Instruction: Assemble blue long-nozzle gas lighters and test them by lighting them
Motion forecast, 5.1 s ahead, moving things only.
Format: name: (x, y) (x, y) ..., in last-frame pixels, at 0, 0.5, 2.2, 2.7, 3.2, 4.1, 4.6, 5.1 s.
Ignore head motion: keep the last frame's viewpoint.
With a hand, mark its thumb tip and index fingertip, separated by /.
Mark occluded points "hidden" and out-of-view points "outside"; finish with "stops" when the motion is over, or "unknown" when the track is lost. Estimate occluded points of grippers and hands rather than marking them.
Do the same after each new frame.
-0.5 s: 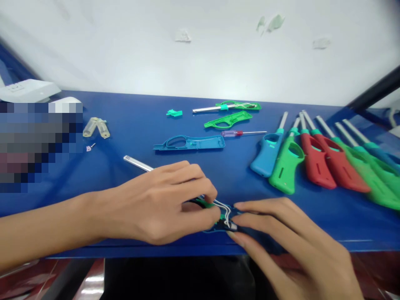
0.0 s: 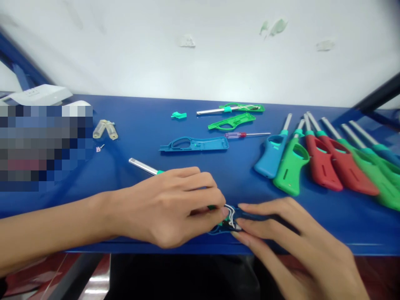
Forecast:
open blue lighter with metal nozzle and green trigger: (227, 217) (228, 218) (229, 219) (228, 219) (223, 210) (216, 206) stops
left hand: (222, 208)/(223, 217) (225, 211)/(221, 214) (208, 206)/(211, 224) (209, 215)/(210, 218) (200, 194)/(203, 196) (183, 183)/(193, 184) (177, 189)/(193, 191) (173, 188)/(192, 191)
right hand: (245, 233)/(241, 229) (244, 232)/(239, 227) (245, 234)/(242, 229) (250, 235)/(244, 229) (248, 226)/(246, 221) (229, 221)/(227, 198) (231, 220)/(231, 198) (232, 220)/(232, 198)

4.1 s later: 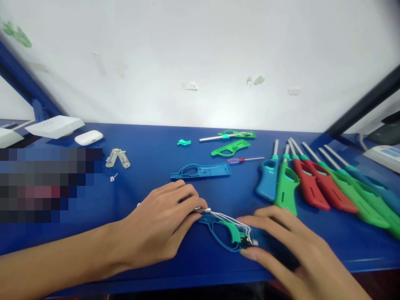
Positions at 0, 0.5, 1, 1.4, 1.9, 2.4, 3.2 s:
open blue lighter with metal nozzle and green trigger: (231, 231) (233, 230) (233, 231) (233, 232) (234, 234) (235, 233) (236, 239)
left hand: (199, 209)/(208, 210) (195, 216)/(208, 217) (192, 215)/(208, 217) (194, 222)/(210, 220) (201, 219)/(206, 225) (202, 220)/(208, 226) (196, 218)/(215, 220)
right hand: (243, 245)/(240, 223) (245, 244)/(242, 222) (246, 245)/(243, 222) (245, 246)/(243, 223) (248, 242)/(247, 228) (256, 235)/(246, 233) (250, 252)/(245, 238)

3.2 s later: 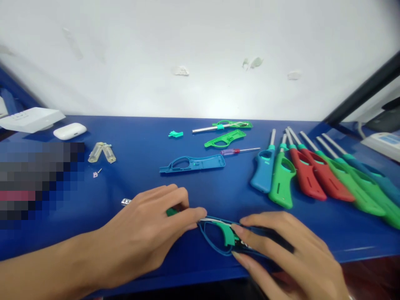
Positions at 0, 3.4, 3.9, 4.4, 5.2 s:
open blue lighter with metal nozzle and green trigger: (227, 233) (224, 222) (222, 223) (223, 223) (210, 211)
left hand: (184, 213)/(205, 214) (171, 208)/(177, 209) (170, 209)/(179, 215) (170, 212)/(182, 213) (132, 205)/(160, 193)

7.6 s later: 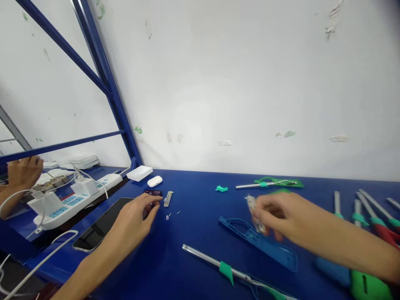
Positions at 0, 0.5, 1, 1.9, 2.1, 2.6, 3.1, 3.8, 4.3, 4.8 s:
clear gas cartridge: (256, 214) (284, 229) (322, 249) (281, 238) (280, 240) (275, 249) (263, 252) (258, 255) (262, 252) (306, 291)
small pale pink valve lever: (168, 217) hidden hidden (248, 226) (251, 234) (257, 245) (253, 250) (248, 253) (249, 248) (284, 287)
left hand: (160, 203)/(164, 199) (165, 215)/(169, 217) (191, 204)/(187, 207) (252, 223)/(250, 221) (255, 227)/(242, 223) (261, 237)/(239, 229) (266, 242)/(236, 233) (265, 245)/(232, 236) (260, 236)/(235, 236) (256, 259)/(273, 261)

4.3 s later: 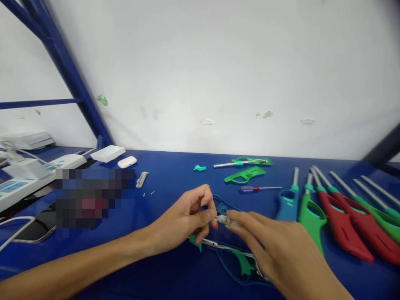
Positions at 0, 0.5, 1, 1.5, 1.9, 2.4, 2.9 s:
open blue lighter with metal nozzle and green trigger: (242, 262) (242, 262) (265, 269) (277, 271) (271, 263) (265, 255) (257, 253)
clear gas cartridge: (229, 221) (261, 247) (305, 284) (288, 287) (284, 284) (289, 286) (293, 285)
small pale pink valve lever: (217, 218) (245, 247) (279, 282) (264, 285) (261, 282) (265, 282) (267, 281)
left hand: (227, 206)/(204, 210) (222, 228)/(236, 227) (264, 252)/(250, 253) (256, 250)/(261, 264) (254, 262)/(263, 272) (258, 236)/(254, 242) (255, 238)/(251, 245)

